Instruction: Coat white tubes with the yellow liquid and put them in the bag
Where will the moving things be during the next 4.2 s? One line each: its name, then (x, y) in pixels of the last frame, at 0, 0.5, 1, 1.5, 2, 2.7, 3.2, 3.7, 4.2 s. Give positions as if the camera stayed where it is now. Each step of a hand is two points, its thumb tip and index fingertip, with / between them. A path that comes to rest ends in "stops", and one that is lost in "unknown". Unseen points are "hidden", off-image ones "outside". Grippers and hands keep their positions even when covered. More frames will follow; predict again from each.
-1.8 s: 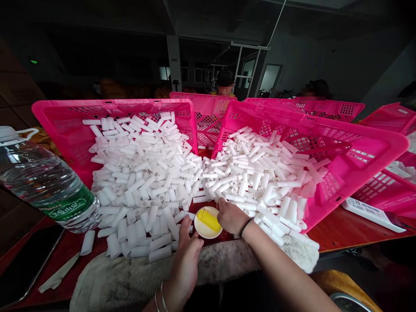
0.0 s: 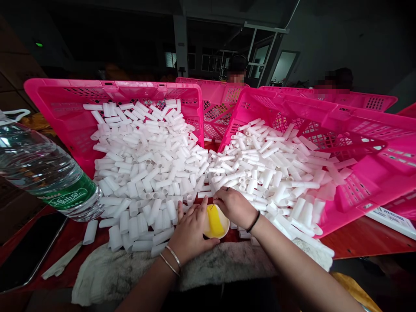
right hand: (216, 199)/(215, 203) (213, 200)/(214, 203) (216, 204)/(216, 208) (221, 207)/(220, 211) (225, 206)/(220, 210) (228, 204)/(224, 207) (221, 206)/(218, 208) (223, 202)/(220, 207) (223, 203)/(221, 208)

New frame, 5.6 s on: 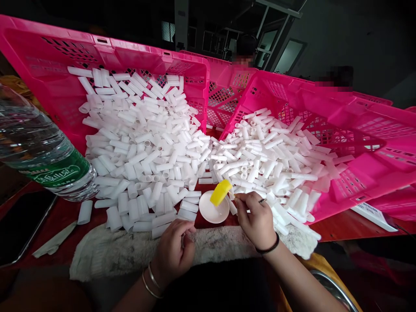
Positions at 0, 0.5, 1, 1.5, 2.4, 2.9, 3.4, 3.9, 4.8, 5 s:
yellow sponge strip: (220, 192) (218, 192) (217, 205) (215, 208) (218, 206) (222, 205) (224, 205) (218, 208) stops
thin toothpick: (232, 196) (227, 193) (224, 220) (223, 224) (225, 220) (230, 221) (236, 223) (237, 217) (223, 191) (224, 191)
left hand: (187, 239)/(195, 226) (186, 241)/(196, 227) (197, 232)/(198, 213) (215, 227)/(213, 184) (218, 221)/(215, 182) (218, 217)/(214, 181) (218, 218)/(214, 182) (214, 224)/(214, 186) (216, 223)/(211, 185) (216, 223)/(211, 185)
right hand: (239, 203)/(235, 198) (228, 198)/(228, 200) (227, 223)/(225, 226) (231, 231)/(226, 233) (233, 226)/(231, 229) (236, 227)/(234, 233) (248, 236)/(242, 231) (246, 219)/(239, 220) (229, 185)/(225, 189) (231, 186)/(226, 190)

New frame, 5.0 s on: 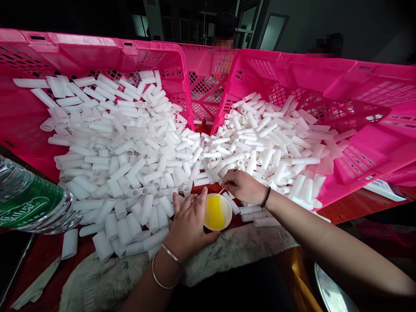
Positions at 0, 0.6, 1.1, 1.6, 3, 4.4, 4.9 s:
thin toothpick: (221, 192) (230, 196) (223, 207) (228, 216) (219, 226) (232, 213) (210, 215)
right hand: (228, 186)/(223, 190) (240, 191)/(234, 195) (234, 205)/(229, 207) (237, 217)/(234, 221) (226, 228)/(223, 227) (239, 216)/(238, 221) (215, 212)/(215, 213)

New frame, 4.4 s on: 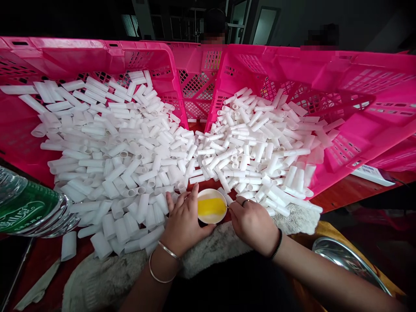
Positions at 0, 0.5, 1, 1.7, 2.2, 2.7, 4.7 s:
yellow sponge strip: (211, 207) (204, 208) (202, 200) (211, 204) stops
thin toothpick: (227, 207) (204, 210) (215, 208) (230, 205) (220, 218) (203, 189) hidden
right hand: (234, 209)/(233, 214) (208, 207)/(209, 208) (207, 201)/(206, 201) (237, 202)/(238, 207) (228, 216)/(228, 222) (205, 184)/(205, 186) (209, 191)/(209, 185)

